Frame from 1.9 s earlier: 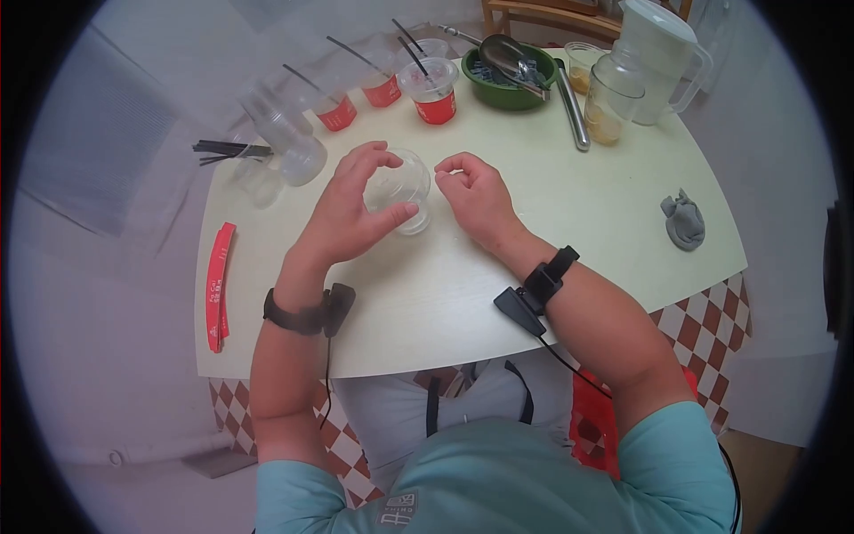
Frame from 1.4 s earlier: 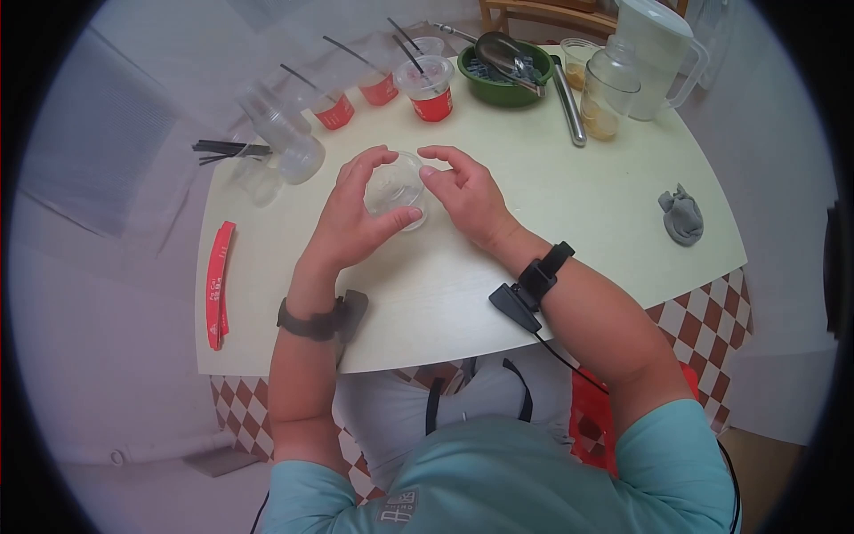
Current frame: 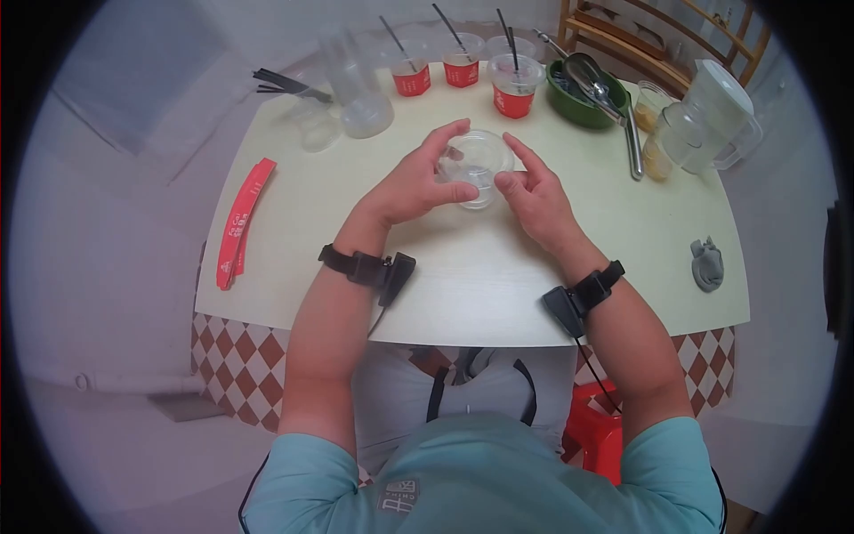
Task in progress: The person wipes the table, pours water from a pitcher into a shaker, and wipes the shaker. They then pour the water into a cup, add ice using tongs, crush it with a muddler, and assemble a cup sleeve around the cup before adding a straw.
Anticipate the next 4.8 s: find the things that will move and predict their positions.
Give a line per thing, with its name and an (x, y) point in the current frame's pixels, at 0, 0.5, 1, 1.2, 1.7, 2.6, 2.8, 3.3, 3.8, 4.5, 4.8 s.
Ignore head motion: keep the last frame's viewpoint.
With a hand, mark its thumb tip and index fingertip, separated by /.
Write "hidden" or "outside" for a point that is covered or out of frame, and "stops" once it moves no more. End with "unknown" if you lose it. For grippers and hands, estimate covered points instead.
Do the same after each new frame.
black straw: hidden hidden hidden hidden hidden (437, 115) (420, 123) (429, 134) (467, 145) (473, 146) (476, 147)
left hand: (479, 194)/(462, 128) (406, 123)/(397, 100) (265, 86)/(261, 88) (269, 79)/(262, 85) (254, 65)/(247, 70) (375, 79)/(373, 60) (421, 98)/(422, 77) (421, 100)/(424, 75) (473, 130)/(471, 108) (469, 125)/(464, 123) (476, 131)/(469, 128)
right hand: (494, 176)/(505, 142) (510, 161)/(509, 144) (521, 153)/(507, 151) (521, 153)/(508, 151) (522, 152)/(507, 153) (511, 168)/(510, 153) stops

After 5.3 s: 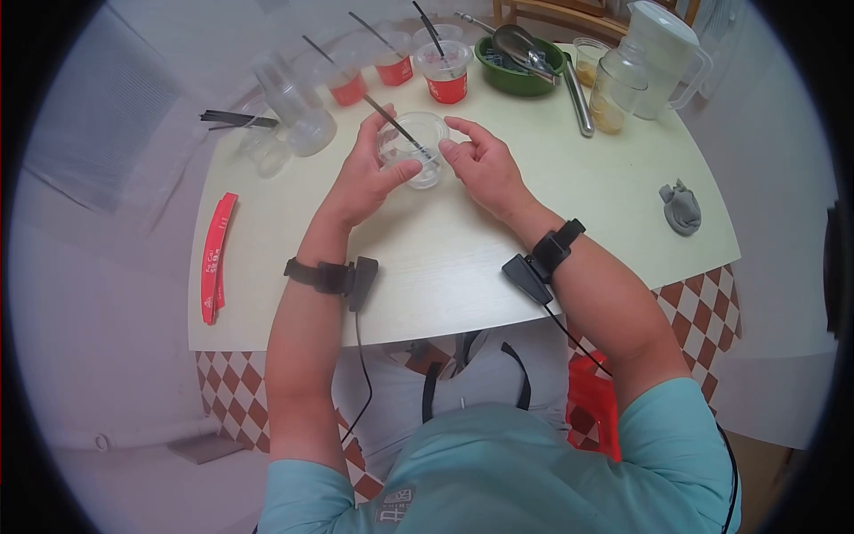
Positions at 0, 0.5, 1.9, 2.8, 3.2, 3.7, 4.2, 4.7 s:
red paper cup sleeve: (213, 256) (213, 256) (209, 261) (246, 193) (347, 180) (358, 221) (372, 225) (387, 231)
left hand: (423, 164)/(394, 112) (421, 147)/(395, 105) (209, 254)/(201, 256) (251, 193)/(258, 190) (325, 171)/(334, 158) (324, 174)/(341, 173) (373, 195)/(386, 205) (389, 205)/(399, 216)
right hand: (441, 147)/(446, 127) (442, 152)/(449, 120) (456, 132)/(457, 159) (451, 142)/(443, 159) (432, 167)/(436, 174) (449, 145)/(429, 145) (433, 168)/(414, 175) (409, 202)/(406, 192)

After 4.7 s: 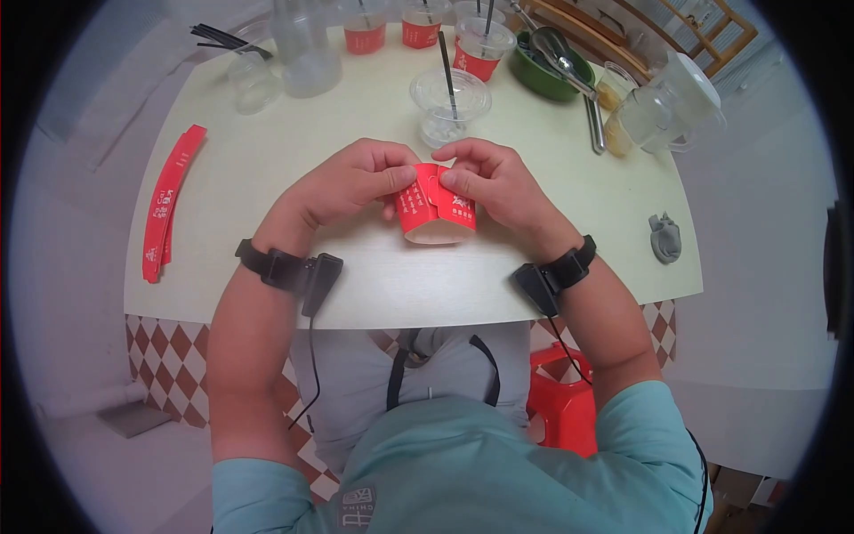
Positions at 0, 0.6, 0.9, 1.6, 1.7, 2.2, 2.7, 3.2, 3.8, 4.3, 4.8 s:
clear plastic cup with lid: (448, 105) (448, 105) (448, 105) (448, 105) (448, 105) (448, 105) (448, 105) (448, 105) (443, 103) (414, 66) (385, 83)
black straw: (448, 75) (448, 75) (448, 75) (448, 75) (448, 75) (448, 75) (448, 75) (448, 75) (445, 76) (430, 23) (394, 42)
red paper cup sleeve: (436, 204) (438, 210) (438, 212) (439, 214) (440, 213) (439, 215) (377, 134) (371, 131) (373, 132) (376, 132) (380, 138)
left hand: (421, 173)/(425, 187) (431, 176)/(422, 165) (432, 179)/(422, 163) (429, 183)/(425, 165) (430, 180)/(427, 164) (430, 182)/(428, 163) (345, 134)/(362, 124) (389, 147)/(362, 90) (385, 158)/(366, 97) (386, 158)/(367, 101) (387, 161)/(368, 105)
right hand: (441, 175)/(432, 162) (439, 189)/(428, 156) (441, 197)/(424, 158) (438, 193)/(422, 155) (437, 192)/(422, 154) (434, 183)/(425, 148) (500, 121)/(481, 130) (500, 116)/(499, 107) (433, 138)/(460, 76) (402, 99)/(434, 41) (376, 114)/(401, 49)

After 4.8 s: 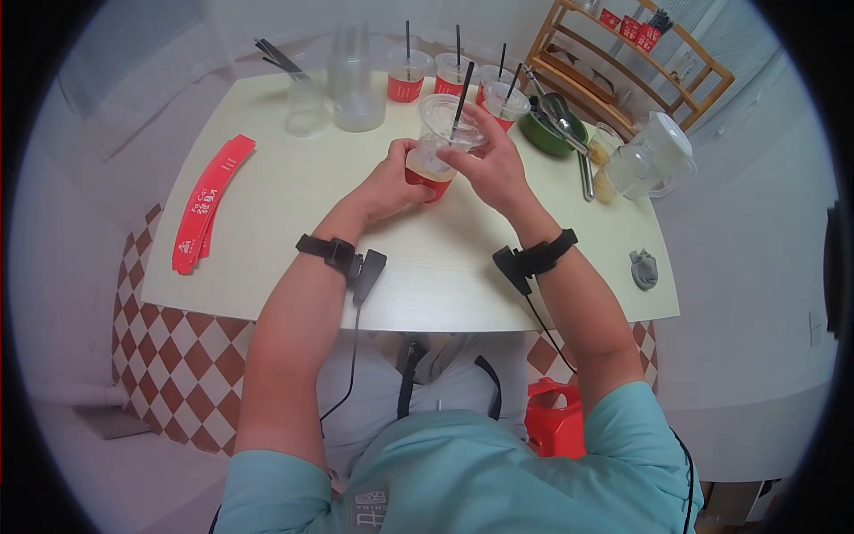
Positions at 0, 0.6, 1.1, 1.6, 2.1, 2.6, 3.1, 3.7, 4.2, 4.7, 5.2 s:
clear plastic cup with lid: (446, 133) (438, 152) (441, 158) (443, 160) (438, 159) (438, 153) (440, 148) (452, 106) stops
black straw: (460, 104) (447, 123) (447, 136) (447, 138) (443, 141) (438, 133) (439, 124) (454, 81) stops
red paper cup sleeve: (428, 176) (427, 179) (431, 185) (433, 187) (430, 185) (431, 179) (431, 171) (447, 124) stops
left hand: (435, 195)/(419, 148) (433, 192)/(423, 149) (432, 192)/(426, 151) (439, 195)/(429, 151) (429, 194)/(427, 150) (429, 185)/(427, 148) (441, 178)/(420, 138) (460, 128)/(453, 93) (444, 132)/(424, 98) (321, 147)/(322, 158) (285, 123)/(268, 110)
right hand: (440, 156)/(458, 108) (436, 174)/(449, 125) (449, 183)/(464, 130) (447, 175)/(472, 127) (489, 168)/(498, 147) (516, 173)/(509, 176) (525, 170)/(517, 173) stops

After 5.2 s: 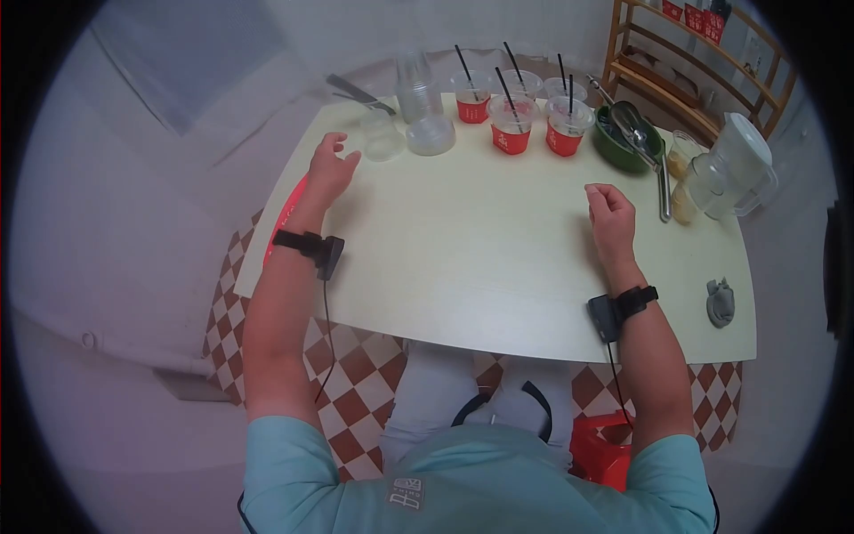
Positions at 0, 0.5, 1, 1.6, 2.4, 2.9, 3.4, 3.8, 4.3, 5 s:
clear plastic cup without lid: (380, 135) (375, 139) (362, 120) (538, 187) (507, 187) (509, 187) (511, 188) (511, 187) (512, 188) (518, 195)
metal tongs: (634, 146) (634, 146) (634, 146) (634, 146) (634, 146) (634, 146) (634, 142) (642, 140) (644, 140) (585, 162)
left hand: (356, 152)/(342, 140) (381, 129)/(355, 112) (344, 120)/(331, 121) (542, 217)/(535, 180) (519, 207)/(507, 164) unknown
right hand: (590, 189)/(584, 191) (588, 189)/(583, 193) (587, 189)/(583, 193) (564, 201)/(564, 195) (658, 174)/(653, 168) (708, 197)/(717, 190) (637, 145)/(651, 153) (664, 153)/(662, 150) (668, 152)/(671, 160) (609, 176)/(614, 177)

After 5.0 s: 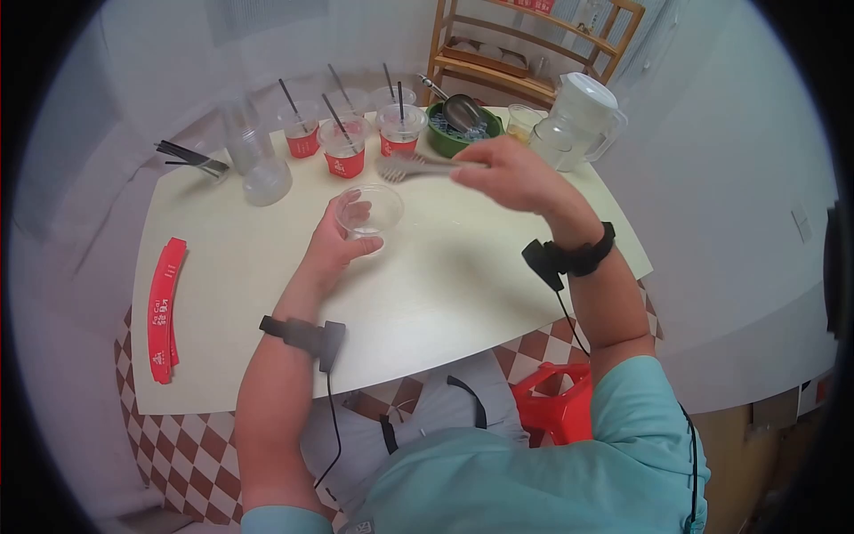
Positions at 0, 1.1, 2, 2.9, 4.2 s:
metal tongs: (430, 166) (467, 130) (480, 130) (446, 152) (465, 128)
right hand: (459, 173)/(462, 172) (498, 136)/(497, 145) (496, 139)/(501, 146) (476, 164)/(476, 166) (493, 140)/(493, 134)

